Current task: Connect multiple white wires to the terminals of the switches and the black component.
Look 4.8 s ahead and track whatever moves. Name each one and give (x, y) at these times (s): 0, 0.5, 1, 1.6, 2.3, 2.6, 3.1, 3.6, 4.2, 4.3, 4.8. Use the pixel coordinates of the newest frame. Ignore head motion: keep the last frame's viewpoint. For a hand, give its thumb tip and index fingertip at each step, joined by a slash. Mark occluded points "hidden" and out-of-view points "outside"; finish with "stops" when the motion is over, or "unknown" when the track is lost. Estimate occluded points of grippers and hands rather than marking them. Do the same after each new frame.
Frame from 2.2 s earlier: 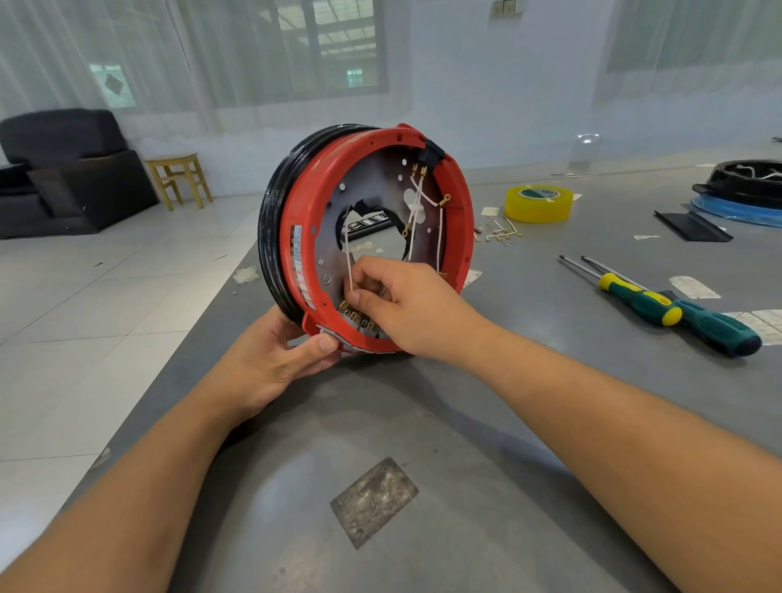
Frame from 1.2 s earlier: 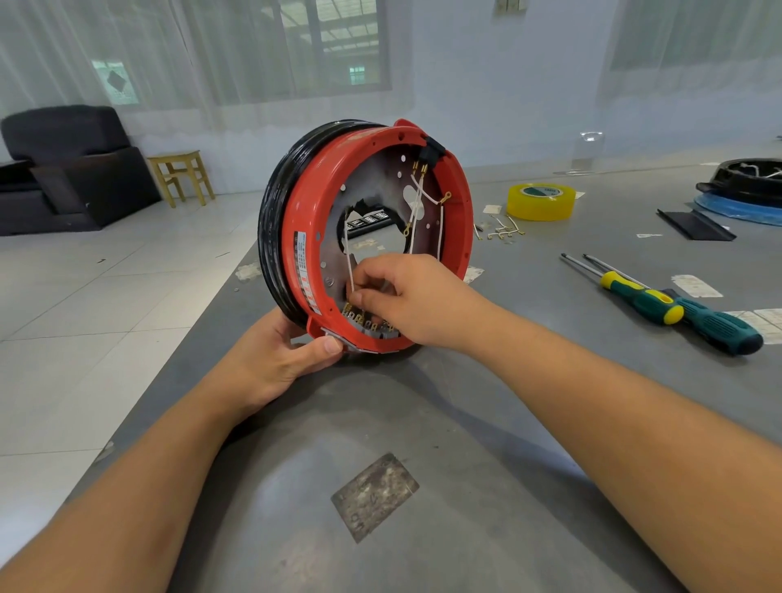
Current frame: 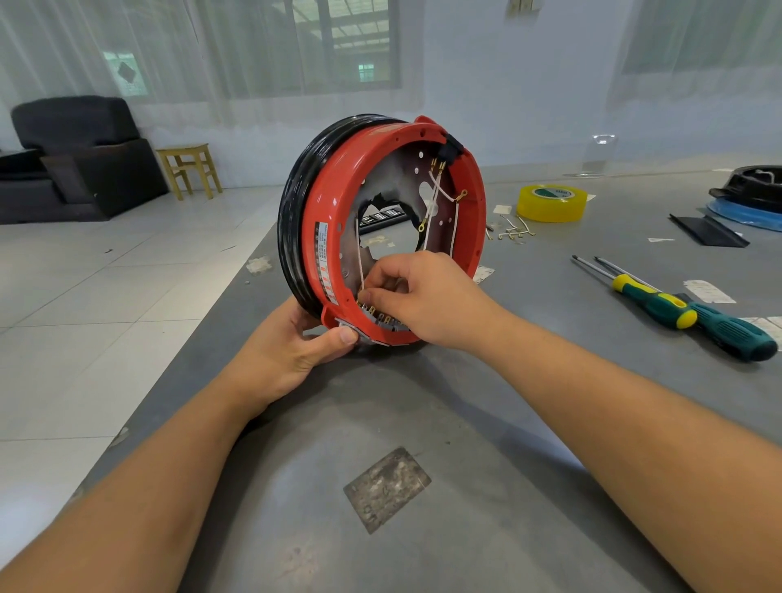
round red and black appliance housing: (381, 230) (374, 229) (346, 220) (345, 219) (356, 221) (356, 222) (363, 226) (354, 227) (353, 230) (353, 231) (381, 288)
left hand: (362, 327)/(355, 298) (340, 298)/(319, 274) (311, 288)/(311, 283) (312, 288)/(313, 284) (319, 289)/(320, 285) (324, 285)/(318, 283) (331, 278)/(319, 284) (320, 280)/(320, 283) (311, 270)/(306, 287) (313, 269)/(325, 292) (338, 285)/(327, 359)
right hand: (365, 292)/(368, 299) (363, 308)/(355, 284) (377, 335)/(381, 283) (356, 339)/(370, 286) (335, 339)/(353, 293) (334, 339)/(350, 288) (330, 340)/(347, 290) (381, 333)/(387, 289) (379, 327)/(391, 268) (384, 319)/(403, 255) (418, 334)/(435, 294)

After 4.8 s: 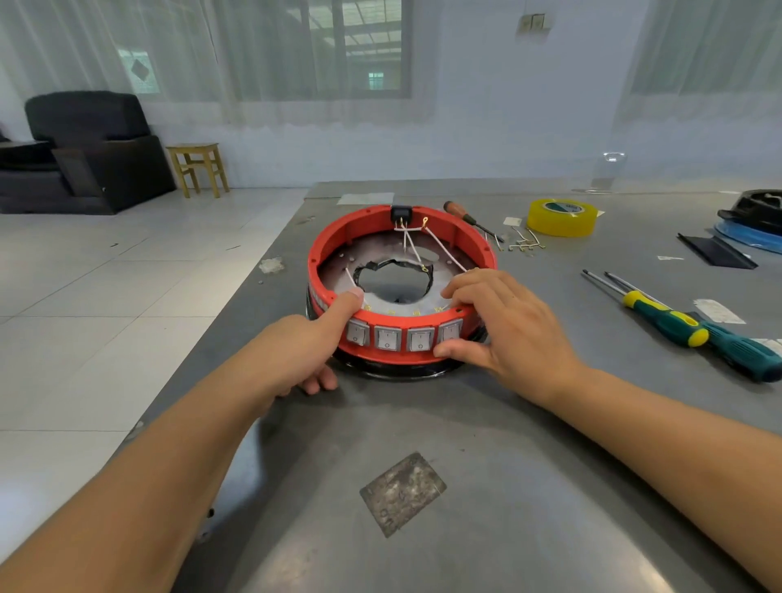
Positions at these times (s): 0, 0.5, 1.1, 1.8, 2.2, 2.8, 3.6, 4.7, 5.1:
round red and black appliance housing: (401, 293) (406, 314) stops
left hand: (360, 288)/(342, 362) (376, 293)/(339, 385) (377, 337)/(386, 322) (384, 336)/(382, 322) (401, 331)/(378, 333) (384, 334)/(385, 323) (401, 340)/(379, 320) (398, 329)/(381, 319) (389, 271)/(396, 262)
right hand: (436, 341)/(452, 302) (452, 344)/(465, 315) (467, 320)/(456, 317) (442, 327)/(451, 324) (458, 323)/(446, 309) (472, 324)/(451, 303) (464, 258)/(451, 261) (409, 295)/(385, 291) (442, 268)/(417, 259)

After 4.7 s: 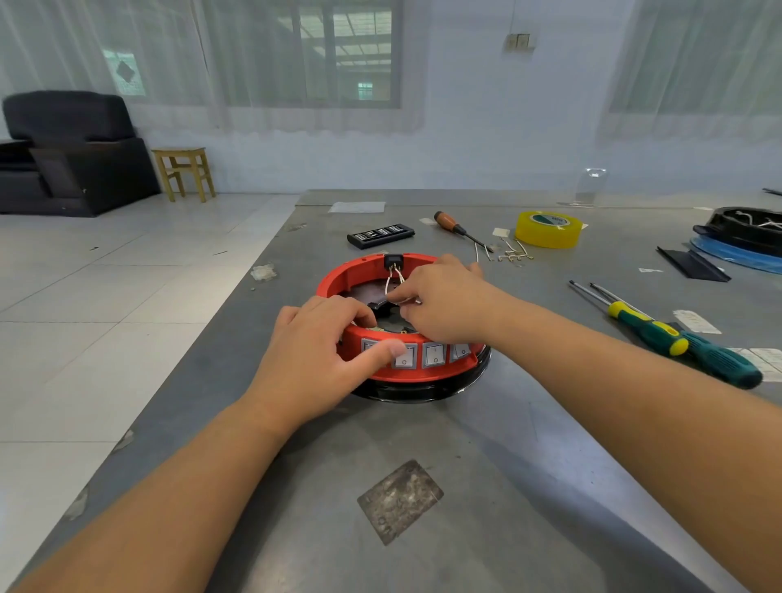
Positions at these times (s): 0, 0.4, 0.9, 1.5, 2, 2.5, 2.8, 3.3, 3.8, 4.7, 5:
round red and black appliance housing: (402, 326) (404, 326) (404, 326) (404, 326) (399, 298) (443, 244) (446, 224) (354, 209) (348, 215) stops
white wire with brass terminals: (477, 252) (477, 252) (477, 252) (477, 252) (477, 252) (477, 252) (477, 252) (477, 252) (464, 259) (442, 272) (444, 299)
left hand: (395, 337)/(377, 327) (385, 279)/(391, 271) (391, 284)/(417, 265) (337, 268)/(328, 248) (338, 283)/(328, 279) (378, 238)/(342, 244) (438, 305)/(402, 277) (381, 287)/(347, 275) (376, 279)/(347, 273) stops
right hand: (404, 303)/(380, 299) (436, 278)/(412, 269) (458, 288)/(437, 290) (451, 265)/(460, 247) (480, 267)/(457, 289) (504, 275)/(516, 257) (501, 268)/(498, 257) (446, 267)/(435, 263) (451, 264)/(476, 244) (441, 309)/(443, 283) (477, 295)/(459, 292)

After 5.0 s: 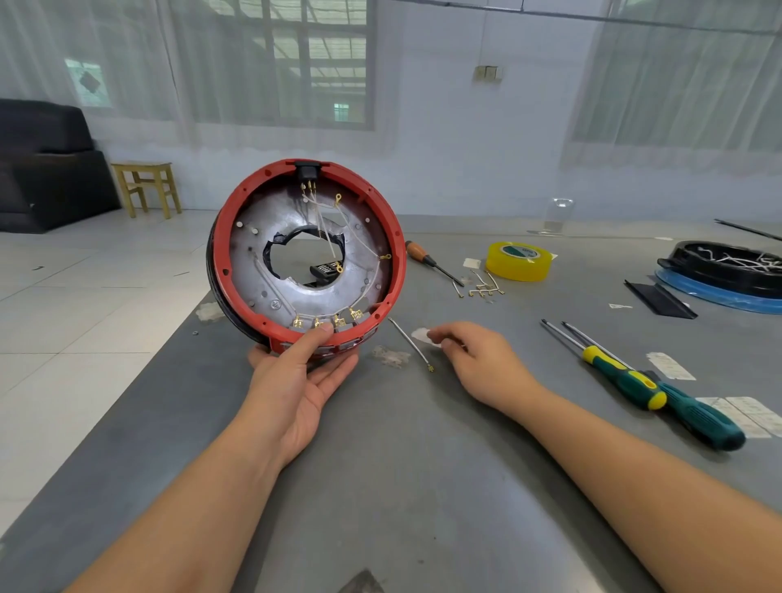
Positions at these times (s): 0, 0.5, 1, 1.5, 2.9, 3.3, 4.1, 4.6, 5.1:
round red and black appliance housing: (307, 259) (313, 260) (316, 259) (314, 253) (365, 267) (370, 268) (374, 267) (368, 268) (343, 263)
white wire with brass terminals: (411, 344) (408, 338) (393, 361) (379, 386) (363, 264) (362, 273) (358, 278) (347, 282) (330, 275)
left hand: (334, 327)/(300, 320) (336, 325)/(304, 320) (337, 325)/(303, 320) (318, 316)/(301, 320) (339, 347)/(340, 331) (331, 350)/(337, 344) (330, 349)/(334, 344) (331, 352)/(335, 348) (320, 341)/(324, 341)
right hand: (445, 341)/(427, 336) (430, 359)/(433, 366) (439, 364)/(435, 353) (422, 374)/(420, 373) (355, 318)/(349, 300) (358, 326)/(351, 307) (344, 332)/(345, 316) (339, 342)/(339, 324) (344, 321)/(340, 302)

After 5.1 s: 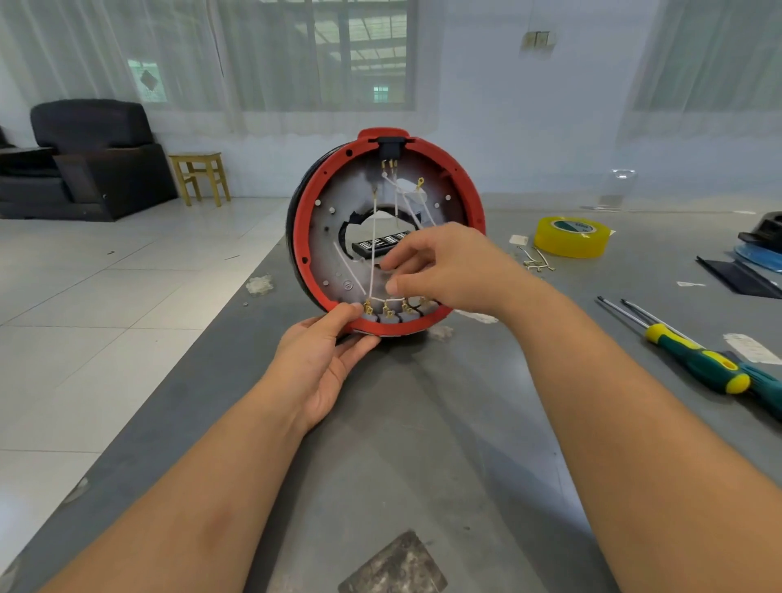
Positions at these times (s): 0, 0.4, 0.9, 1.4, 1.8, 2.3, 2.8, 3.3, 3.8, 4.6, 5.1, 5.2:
round red and black appliance housing: (386, 234) (371, 230) (369, 229) (375, 229) (377, 230) (376, 228) (377, 230) (382, 231) (379, 229) (384, 229) stops
short white wire with brass terminals: hidden (504, 265) (481, 287) (453, 314) (455, 352) (453, 355) (452, 366) (414, 313) (385, 369) (409, 361) (419, 360) (420, 359)
left hand: (363, 311)/(367, 312) (359, 297)/(358, 301) (357, 292)/(356, 299) (362, 299)/(356, 299) (362, 299)/(355, 299) (360, 298)/(355, 299) (359, 302)/(355, 303) stops
right hand: (388, 289)/(384, 271) (492, 304)/(486, 298) (486, 280)/(504, 284) (472, 336)/(464, 336) (487, 362)/(469, 344) (470, 354)/(473, 359) (470, 356)/(467, 354) (438, 298)/(444, 281) (400, 362)/(406, 361) (424, 352)/(406, 355) (400, 362)/(396, 363) (401, 362)/(395, 364)

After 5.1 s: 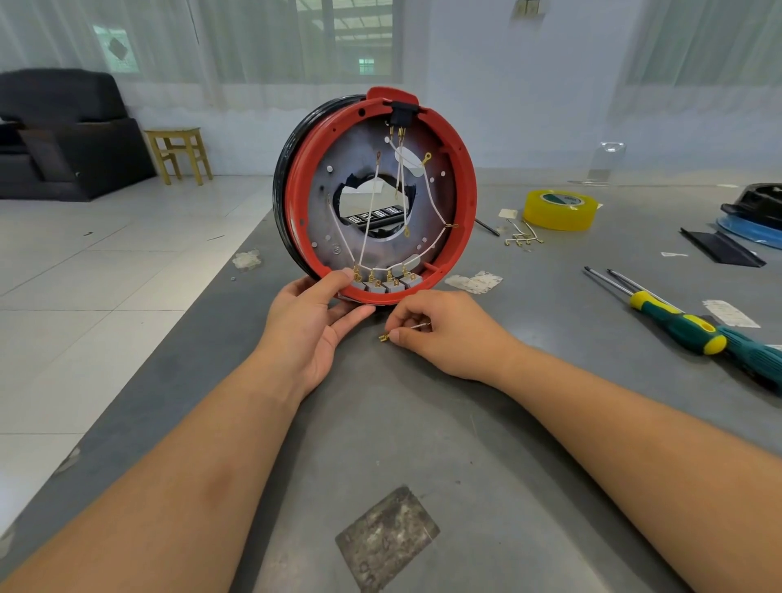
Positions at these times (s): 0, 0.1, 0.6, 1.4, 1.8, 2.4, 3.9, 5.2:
round red and black appliance housing: (375, 198) (376, 198) (378, 197) (385, 199) (390, 199) (392, 200) (390, 198) (372, 197)
short white wire with brass terminals: (411, 328) (412, 327) (415, 284) (396, 249) (394, 252) (389, 254) (380, 239) (370, 243)
left hand: (353, 276)/(346, 274) (353, 275)/(347, 272) (353, 276)/(348, 273) (357, 275)/(350, 274) (357, 275)/(351, 274) (357, 276)/(351, 275) (358, 253)/(354, 252) (370, 273)/(333, 261)
right hand: (392, 332)/(388, 333) (392, 332)/(387, 333) (395, 291)/(395, 294) (394, 256)/(385, 262) (388, 262)/(381, 269) (389, 266)/(385, 276) (445, 257)/(455, 249) (474, 256)/(505, 233)

